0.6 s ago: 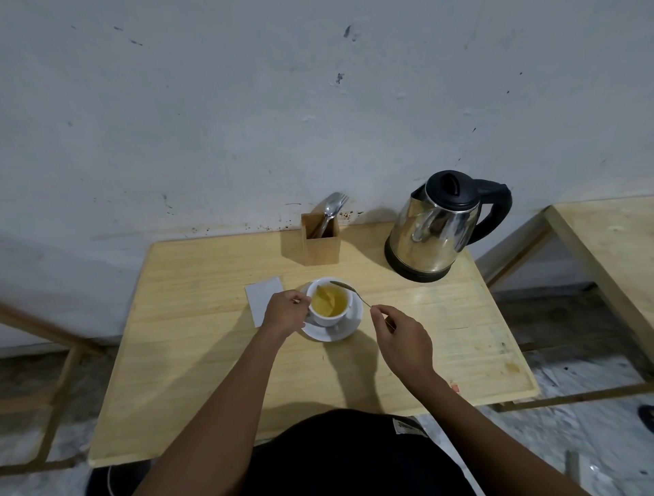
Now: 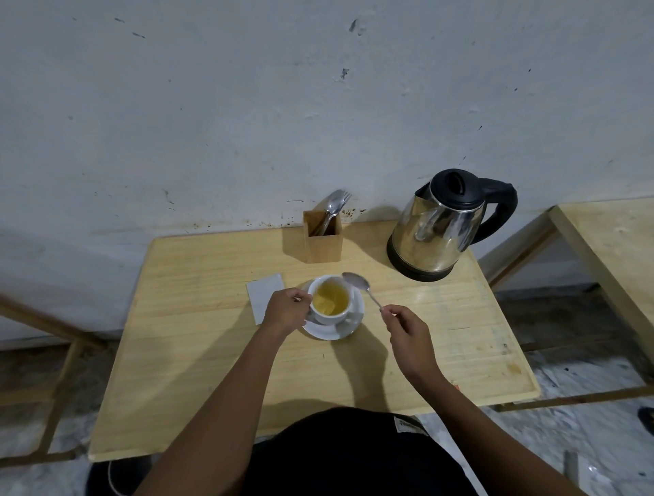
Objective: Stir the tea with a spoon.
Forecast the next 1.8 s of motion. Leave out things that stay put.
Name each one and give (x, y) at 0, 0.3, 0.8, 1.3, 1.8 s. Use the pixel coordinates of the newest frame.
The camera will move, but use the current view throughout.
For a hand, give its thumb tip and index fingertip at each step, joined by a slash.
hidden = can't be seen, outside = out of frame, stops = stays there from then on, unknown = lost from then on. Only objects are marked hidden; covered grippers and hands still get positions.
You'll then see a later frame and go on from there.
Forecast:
metal spoon: (371, 295) (390, 295) (379, 297) stops
right hand: (385, 312)/(379, 313) (402, 314)/(394, 311) (386, 307)/(384, 310) (388, 312)/(387, 316) (385, 311)/(385, 308)

